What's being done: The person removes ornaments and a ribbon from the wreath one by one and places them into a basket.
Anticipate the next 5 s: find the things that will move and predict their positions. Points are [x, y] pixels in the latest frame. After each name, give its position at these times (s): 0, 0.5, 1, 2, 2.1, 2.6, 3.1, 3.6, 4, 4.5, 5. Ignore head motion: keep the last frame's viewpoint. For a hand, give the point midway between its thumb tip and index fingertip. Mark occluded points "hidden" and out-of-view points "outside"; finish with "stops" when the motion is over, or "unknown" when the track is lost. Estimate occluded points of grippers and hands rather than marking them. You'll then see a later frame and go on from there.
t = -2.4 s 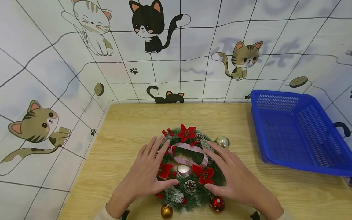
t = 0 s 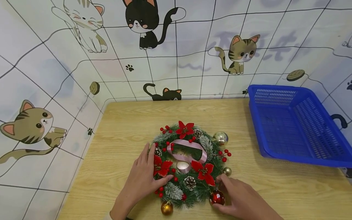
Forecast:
red polka-dot bauble: [217, 199] [219, 195] [224, 189] [225, 177] [226, 175] [233, 168] [238, 163] [246, 158] [254, 152] [262, 147] [272, 143]
right hand: [216, 195] [217, 196] [222, 191] [226, 178] [227, 176] [233, 169] [238, 165] [246, 159] [255, 154] [262, 148] [272, 144]

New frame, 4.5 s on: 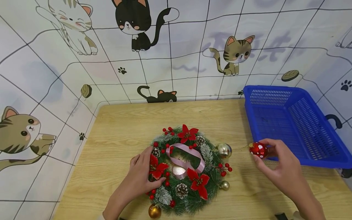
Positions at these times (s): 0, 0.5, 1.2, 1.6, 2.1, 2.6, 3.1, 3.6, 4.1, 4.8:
red polka-dot bauble: [259, 150] [268, 146] [278, 142] [282, 142] [284, 144] [285, 144] [282, 145] [276, 148] [265, 117] [265, 117]
right hand: [259, 151] [268, 147] [279, 142] [283, 143] [284, 143] [286, 144] [284, 146] [282, 144] [280, 148] [262, 157]

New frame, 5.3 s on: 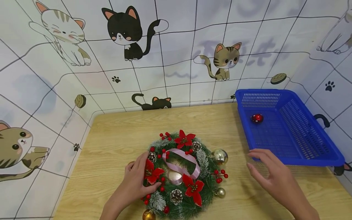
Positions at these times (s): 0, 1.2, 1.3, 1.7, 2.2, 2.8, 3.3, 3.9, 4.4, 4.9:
small pale gold bauble: [221, 193] [221, 193] [221, 193] [221, 193] [221, 193] [221, 193] [221, 193] [221, 193] [226, 190] [228, 187]
left hand: [157, 166] [158, 166] [158, 166] [156, 167] [153, 169] [153, 172] [153, 172] [153, 171] [153, 169] [150, 169]
right hand: [251, 162] [232, 179] [230, 180] [224, 187] [221, 190] [222, 194] [221, 195] [221, 196] [225, 193] [229, 190]

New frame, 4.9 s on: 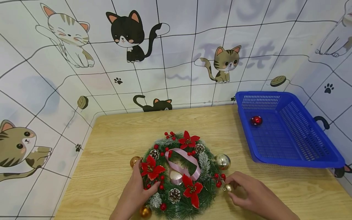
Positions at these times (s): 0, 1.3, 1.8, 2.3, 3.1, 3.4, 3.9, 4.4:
small pale gold bauble: [229, 188] [240, 171] [241, 165] [245, 161] [251, 157] [255, 156] [261, 153] [264, 152]
right hand: [229, 191] [240, 173] [242, 166] [247, 164] [254, 160] [258, 159] [263, 154] [267, 152]

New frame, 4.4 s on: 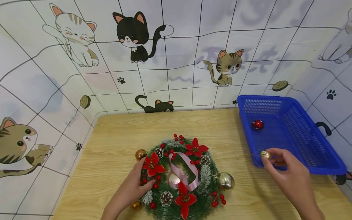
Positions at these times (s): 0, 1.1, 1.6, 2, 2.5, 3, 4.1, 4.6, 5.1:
small pale gold bauble: [266, 155] [275, 152] [276, 153] [277, 153] [281, 153] [281, 153] [273, 146] stops
right hand: [268, 156] [277, 154] [278, 155] [281, 155] [286, 154] [286, 155] [279, 156] [265, 159] [257, 161]

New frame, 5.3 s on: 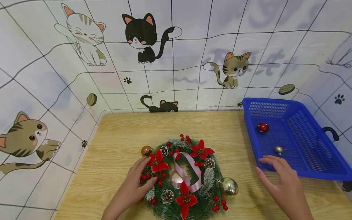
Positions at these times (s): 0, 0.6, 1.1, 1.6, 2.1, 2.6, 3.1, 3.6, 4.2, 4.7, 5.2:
large pale gold bauble: [230, 186] [230, 186] [230, 186] [230, 186] [229, 186] [230, 185] [232, 181] [237, 176] [245, 171] [252, 167] [254, 167]
right hand: [260, 165] [254, 168] [243, 174] [234, 182] [230, 185] [229, 187] [233, 182] [240, 177] [248, 172] [255, 167] [257, 167]

